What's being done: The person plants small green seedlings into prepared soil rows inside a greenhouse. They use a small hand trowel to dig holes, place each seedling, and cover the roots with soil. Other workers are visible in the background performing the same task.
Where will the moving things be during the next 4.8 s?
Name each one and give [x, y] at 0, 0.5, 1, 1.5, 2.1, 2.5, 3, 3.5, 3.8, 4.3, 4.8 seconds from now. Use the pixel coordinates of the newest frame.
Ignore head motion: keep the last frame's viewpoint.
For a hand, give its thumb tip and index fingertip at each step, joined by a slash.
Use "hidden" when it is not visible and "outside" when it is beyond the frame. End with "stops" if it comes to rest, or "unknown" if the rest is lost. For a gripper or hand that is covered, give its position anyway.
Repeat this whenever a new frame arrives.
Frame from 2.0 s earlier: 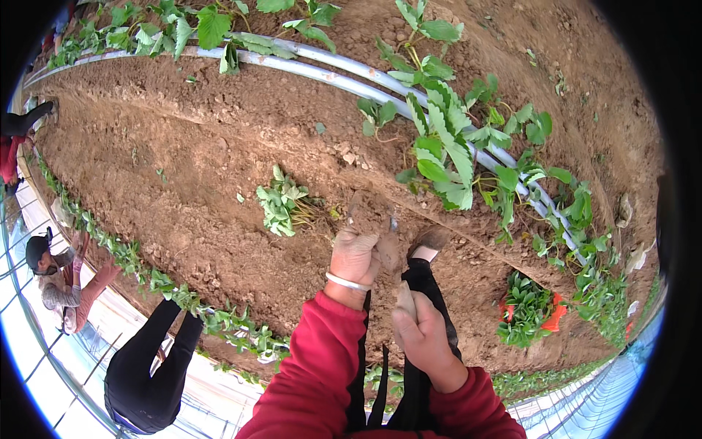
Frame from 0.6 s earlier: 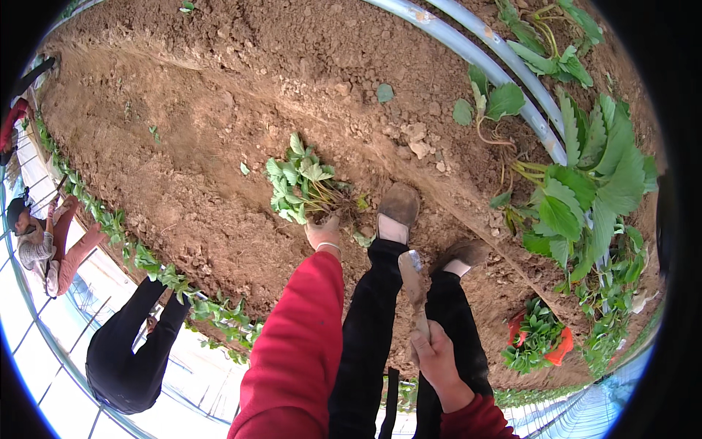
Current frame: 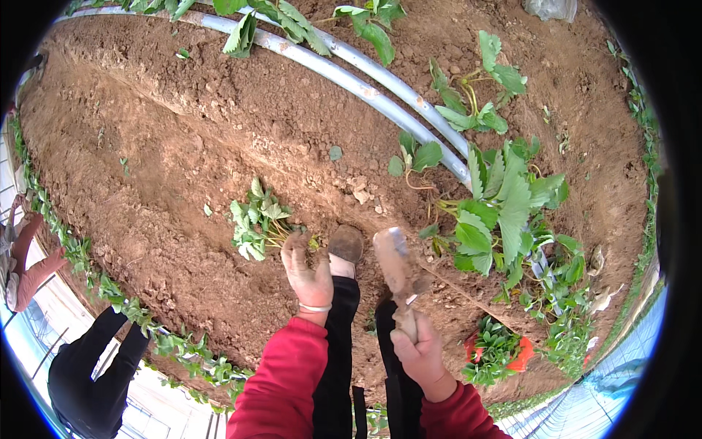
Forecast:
small hand trowel with wooden handle: [399, 280] [446, 311] [431, 317] [416, 371] outside outside [521, 428] outside outside outside outside
left hand: [322, 252]/[303, 234] [411, 207]/[428, 163] [419, 208]/[414, 166] [402, 396]/[412, 359] outside outside outside outside outside unknown
right hand: [394, 334]/[400, 317] [425, 359]/[428, 350] [413, 364]/[418, 356] [405, 426]/[404, 417] outside outside outside/[504, 438] outside outside outside outside

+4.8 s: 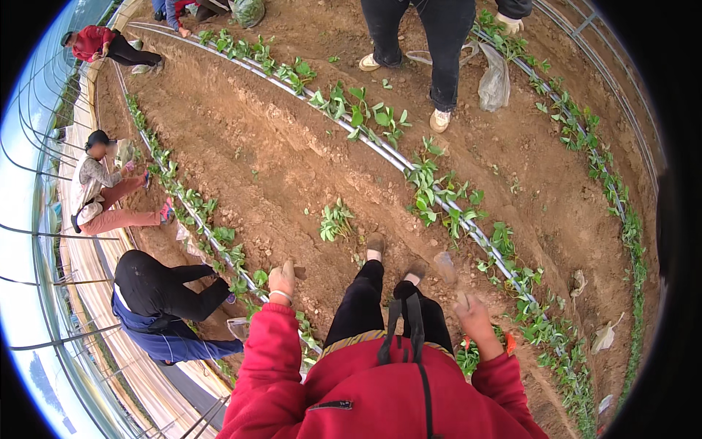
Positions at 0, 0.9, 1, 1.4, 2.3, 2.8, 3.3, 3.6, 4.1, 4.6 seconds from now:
small hand trowel with wooden handle: [453, 281] [391, 289] [392, 289] [394, 284] [390, 276] [418, 215] [418, 212] [419, 171] [425, 165] [417, 186]
strawberry seedling with long stems and pale leaves: hidden hidden hidden [331, 238] [309, 230] [310, 225] [312, 223] [312, 220] [312, 217] [316, 210]
left hand: [291, 260]/[301, 269] [341, 247]/[335, 244] [345, 248]/[340, 245] [338, 249]/[337, 249] [323, 229]/[321, 223] [324, 229]/[322, 227] [328, 227]/[326, 224] [328, 224]/[327, 221] [328, 221]/[328, 218] [332, 214]/[331, 212]
right hand: [456, 306]/[462, 300] [391, 301]/[392, 306] [391, 301]/[393, 305] [393, 296]/[393, 300] [391, 280]/[391, 284] [407, 215]/[410, 203] [410, 210]/[410, 198] [410, 176]/[411, 168] [415, 170]/[413, 159] [421, 193]/[415, 183]

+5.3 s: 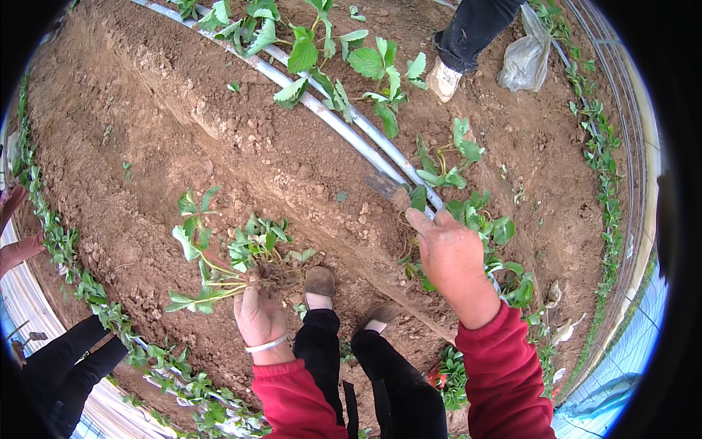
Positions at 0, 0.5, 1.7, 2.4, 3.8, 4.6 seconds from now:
small hand trowel with wooden handle: [403, 202] [351, 275] [374, 221] [419, 170] [419, 170] hidden
strawberry seedling with long stems and pale leaves: [216, 270] [225, 262] [216, 281] [207, 295] stops
left hand: [253, 278]/[249, 266] [273, 271]/[262, 266] [270, 268]/[249, 255] [256, 284]/[237, 272] [255, 289]/[237, 276] [257, 290]/[239, 277]
right hand: [431, 237]/[418, 215] [383, 312]/[374, 289] [406, 276]/[398, 257] [387, 330]/[383, 311] [370, 341]/[367, 327] [369, 340]/[366, 326]

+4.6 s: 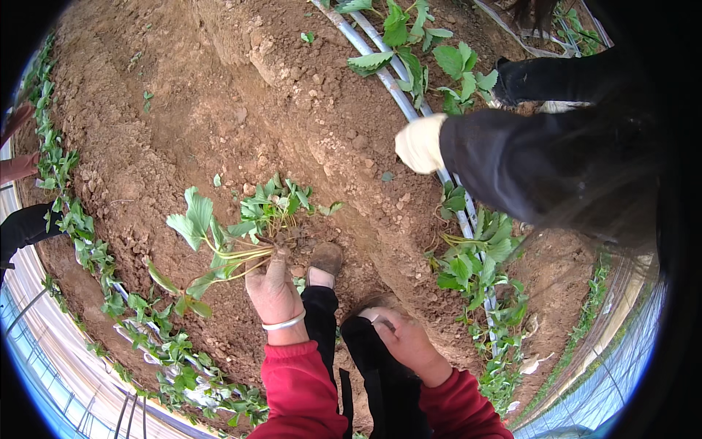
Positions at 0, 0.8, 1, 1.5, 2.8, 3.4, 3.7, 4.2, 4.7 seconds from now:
small hand trowel with wooden handle: hidden hidden hidden hidden [449, 233] [426, 329] [393, 362] [439, 288] [395, 266]
strawberry seedling with long stems and pale leaves: [224, 255] [228, 254] [228, 255] [231, 252] [286, 267] [304, 215] [317, 187] [360, 198] [354, 222]
left hand: [282, 253]/[263, 236] [286, 253]/[266, 236] [287, 253]/[268, 238] [290, 250]/[275, 239] [344, 269]/[335, 259] [361, 216]/[351, 203] [374, 207]/[367, 186] [399, 251]/[396, 230] [383, 266]/[373, 241]
right hand: [379, 327]/[378, 312] [397, 317]/[396, 300] [411, 306]/[410, 289] [460, 266]/[460, 254] [498, 237]/[464, 232] [433, 334]/[411, 328] [390, 370]/[382, 362] [424, 298]/[430, 297] [402, 290]/[412, 277]

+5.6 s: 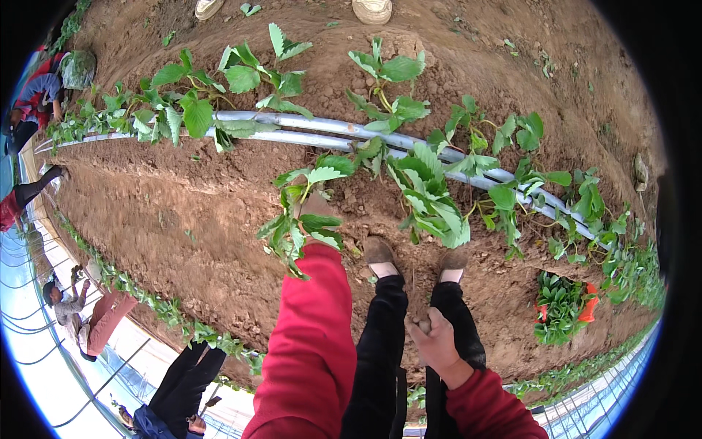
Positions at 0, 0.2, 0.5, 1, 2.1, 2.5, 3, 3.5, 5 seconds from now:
small hand trowel with wooden handle: [422, 318] [422, 319] [405, 290] [379, 219] [384, 283] [398, 299] [418, 295] [403, 328] [404, 316]
strawberry seedling with long stems and pale leaves: [302, 205] [298, 181] [306, 160] [293, 158] [306, 157] [313, 159] [311, 173] stops
left hand: [315, 176]/[310, 170] [313, 169]/[310, 162] [306, 158]/[304, 151] [311, 166]/[305, 155] [335, 164]/[311, 148] [324, 156]/[312, 142] [379, 298]/[384, 279] [398, 335]/[409, 321] [317, 287]/[318, 282]
right hand: [412, 324]/[421, 323] [411, 324]/[420, 324] [408, 318]/[414, 298] [383, 251]/[386, 234] [404, 306]/[389, 301] [413, 318]/[401, 315] [432, 323]/[419, 325] [410, 370]/[414, 359] [411, 333]/[418, 334]

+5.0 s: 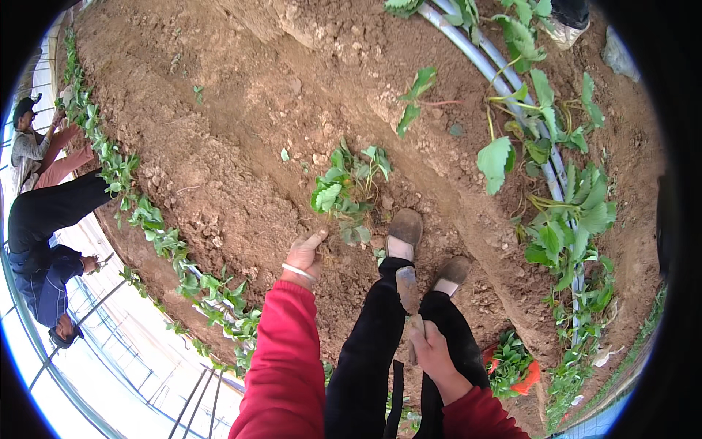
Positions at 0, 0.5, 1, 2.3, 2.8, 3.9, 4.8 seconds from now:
small hand trowel with wooden handle: [412, 309] [472, 323] [545, 165] [437, 68] [384, 49] [454, 17] [433, 25]
strawberry seedling with green leaves: [335, 203] [255, 269] [225, 192] [248, 162] [242, 157] [249, 161] [249, 185]
left hand: [325, 230]/[327, 225] [282, 334]/[280, 304] [262, 226]/[263, 212] [263, 196]/[266, 187] [254, 191]/[258, 183] [262, 196]/[263, 190] [268, 205]/[260, 194]
right hand: [415, 331]/[416, 334] [478, 353]/[471, 343] [553, 181]/[535, 151] [428, 90]/[422, 112] [374, 71]/[389, 83] [494, 53]/[476, 26] [478, 54]/[454, 36]

